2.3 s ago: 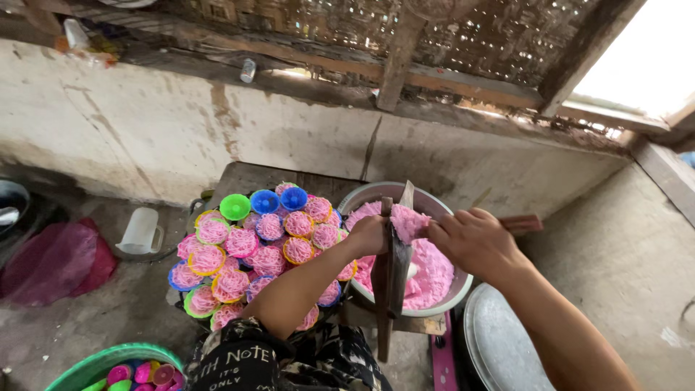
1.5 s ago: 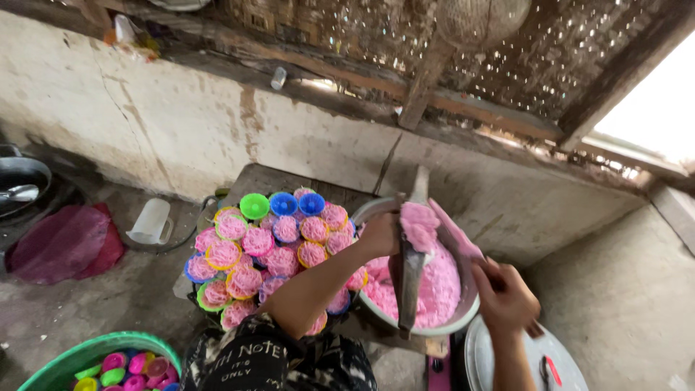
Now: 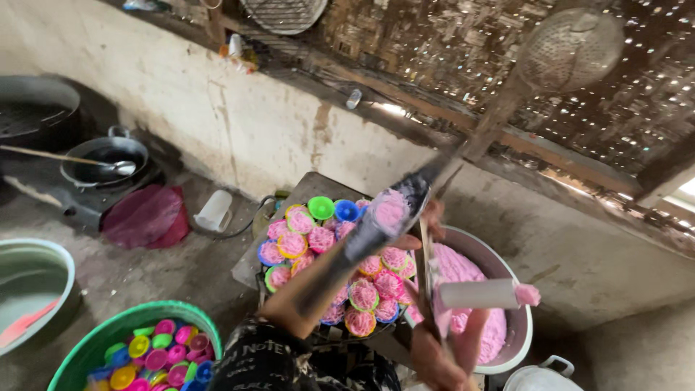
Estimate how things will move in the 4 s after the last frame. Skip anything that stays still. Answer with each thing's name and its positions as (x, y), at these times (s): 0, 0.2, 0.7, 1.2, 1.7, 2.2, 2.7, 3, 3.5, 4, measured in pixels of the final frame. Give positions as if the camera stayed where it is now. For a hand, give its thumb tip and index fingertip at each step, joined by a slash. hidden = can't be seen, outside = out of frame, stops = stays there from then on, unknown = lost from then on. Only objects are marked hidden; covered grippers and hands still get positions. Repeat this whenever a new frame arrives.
dark wooden press half with metal barrel: (391, 213) (363, 254) (345, 262) (369, 221) (422, 190) (403, 193) (394, 184) (396, 193) (393, 194) (409, 176)
wooden press half with white plunger: (432, 295) (468, 276) (408, 267) (399, 202) (474, 153) (431, 179) (415, 173) (416, 182) (414, 185) (431, 166)
left hand: (406, 248)/(416, 227) (374, 268)/(388, 245) (336, 273)/(339, 259) (356, 239)/(354, 228) (403, 111)/(426, 57) (355, 106)/(384, 105) (346, 98)/(369, 103) (347, 110)/(368, 115) (347, 108)/(368, 118) (363, 78)/(399, 83)
right hand: (494, 322)/(415, 309) (476, 306)/(460, 263) (387, 315)/(423, 256) (409, 264)/(399, 218) (513, 211)/(438, 222) (460, 205)/(436, 218) (443, 204)/(429, 210) (442, 214)/(432, 214) (436, 220)/(429, 212) (463, 198)/(437, 214)

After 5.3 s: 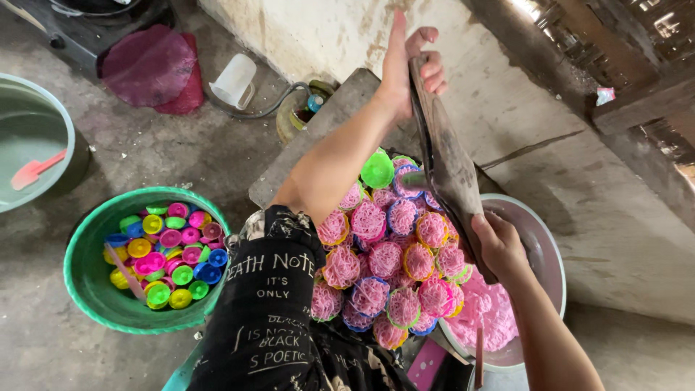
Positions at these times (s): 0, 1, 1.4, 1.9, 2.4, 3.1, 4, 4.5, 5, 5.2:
dark wooden press half with metal barrel: (431, 177) (397, 163) (229, 235) (193, 230) (284, 293) outside outside outside (87, 379) outside
wooden press half with white plunger: (453, 172) (424, 162) (189, 210) (143, 211) (266, 215) outside (339, 380) (251, 322) (260, 306) (271, 322)
dough spatula with wooden handle: (479, 345) hidden hidden hidden hidden hidden (484, 361) (509, 368) (492, 356) (483, 354)
left hand: (397, 10)/(434, 41) (419, 179)/(428, 157) (226, 185)/(227, 203) (195, 222)/(195, 227) (298, 233)/(287, 214) outside/(414, 383) outside outside/(74, 384) (89, 390)/(107, 337) outside/(121, 370)
right hand: (477, 217)/(463, 223) (479, 198)/(465, 179) (451, 176)/(451, 165) (451, 178)/(431, 176) (499, 208)/(491, 174) outside (469, 320)/(481, 323) (496, 356)/(500, 358) (482, 344)/(478, 345) (469, 342)/(468, 341)

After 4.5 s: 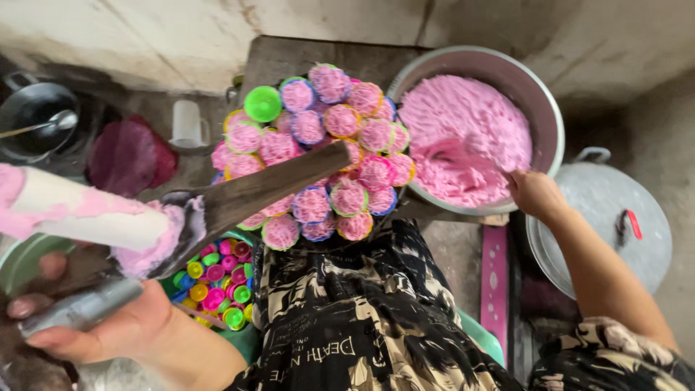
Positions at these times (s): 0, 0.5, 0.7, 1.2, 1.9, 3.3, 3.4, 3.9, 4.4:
dark wooden press half with metal barrel: (27, 331) (57, 298) (47, 302) (361, 139) (491, 139) (455, 114) (460, 120) (451, 112) (447, 106)
wooden press half with white plunger: (179, 230) (195, 224) (199, 225) (412, 192) (454, 193) (437, 170) (436, 171) (424, 179) (441, 170)
dough spatula with wooden handle: (505, 176) (499, 183) (489, 186) (569, 137) (630, 118) (666, 122) (661, 127) (634, 156) (523, 153)
left hand: (38, 332)/(35, 296) (61, 304)/(56, 271) (62, 316)/(66, 280) (379, 159)/(371, 139) (475, 148)/(472, 130) (450, 120)/(452, 96) (445, 127)/(443, 105) (440, 122)/(439, 96) (446, 105)/(447, 83)
right hand: (510, 181)/(517, 181) (502, 184)/(502, 188) (489, 189)/(490, 190) (587, 152)/(580, 144) (564, 130)/(567, 110) (622, 126)/(662, 110) (614, 130)/(649, 117) (590, 146)/(608, 138) (529, 151)/(534, 145)

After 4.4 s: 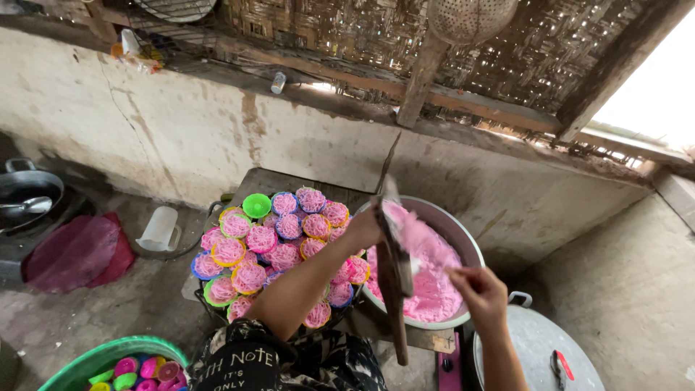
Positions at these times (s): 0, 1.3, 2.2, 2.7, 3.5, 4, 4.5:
dark wooden press half with metal barrel: (395, 237) (238, 260) (243, 282) (291, 249) (277, 179) (271, 172) (263, 179)
wooden press half with white plunger: (391, 288) (352, 233) (269, 268) (347, 187) (296, 155) (287, 154) (278, 162)
dough spatula with wooden handle: (445, 266) hidden hidden hidden (425, 307) stops
left hand: (395, 236)/(395, 221) (248, 274)/(250, 236) (247, 297)/(246, 275) (218, 173)/(263, 79) (198, 107)/(222, 103) (186, 99)/(209, 101) (184, 107)/(209, 112)
right hand: (453, 271)/(457, 268) (353, 260)/(340, 233) (280, 337)/(282, 259) (382, 241)/(326, 255) (334, 180)/(322, 193) (327, 182)/(322, 195) (305, 191)/(305, 190)

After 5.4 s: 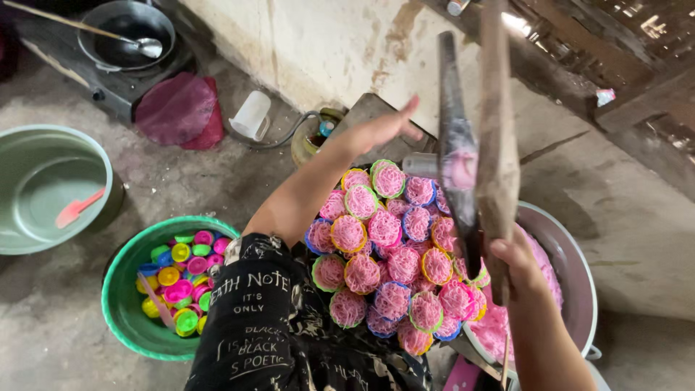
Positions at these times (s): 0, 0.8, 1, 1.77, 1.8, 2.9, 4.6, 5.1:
dark wooden press half with metal barrel: (458, 168) outside outside outside outside outside hidden hidden
wooden press half with white plunger: (497, 168) outside outside outside outside outside hidden hidden
green basin of colorful molds: (174, 288) (174, 288) (174, 288) (174, 288) (174, 288) (174, 288) (182, 290) (182, 255)
left hand: (417, 98)/(422, 137) (387, 201)/(408, 141) (389, 205)/(412, 143) (384, 208)/(409, 143) (384, 207)/(409, 143) (254, 291)/(249, 279) (183, 331)/(191, 334) (198, 293)/(200, 288)
right hand: (498, 248)/(473, 222) outside outside outside outside outside outside outside

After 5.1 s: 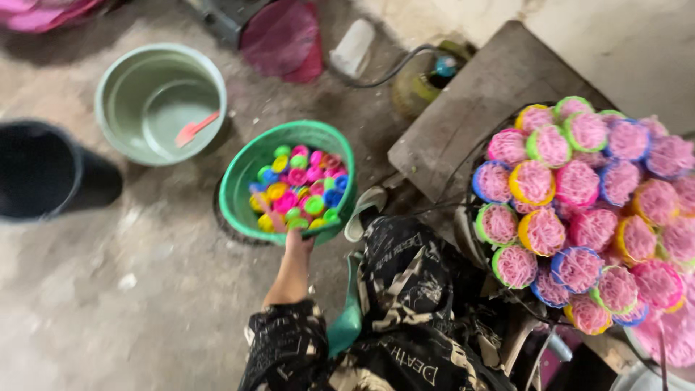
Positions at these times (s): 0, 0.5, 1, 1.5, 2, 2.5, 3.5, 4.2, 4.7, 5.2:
green basin of colorful molds: (288, 180) (289, 154) (292, 205) (327, 207) (330, 202) (325, 205) (299, 236) (258, 219) (257, 226) (254, 291)
stack of colorful plastic molds: hidden hidden hidden hidden (330, 195) (329, 241) (328, 244) (586, 284) (525, 311) (494, 325)
left hand: (305, 217)/(304, 213) (282, 234)/(275, 231) (283, 309)/(268, 298) (305, 329)/(287, 307) (307, 338)/(292, 315) (307, 332)/(292, 313) (308, 318)/(252, 293) (254, 246)/(247, 255) (276, 253)/(261, 278) (423, 254)/(447, 237)
right hand: (560, 367)/(578, 367) (534, 356)/(532, 336) (458, 317)/(443, 295) (321, 197)/(292, 161) (329, 203)/(306, 164) (321, 244)/(318, 222) (328, 257)/(298, 243) (638, 313)/(548, 239) (558, 278)/(515, 227) (508, 337)/(477, 293)

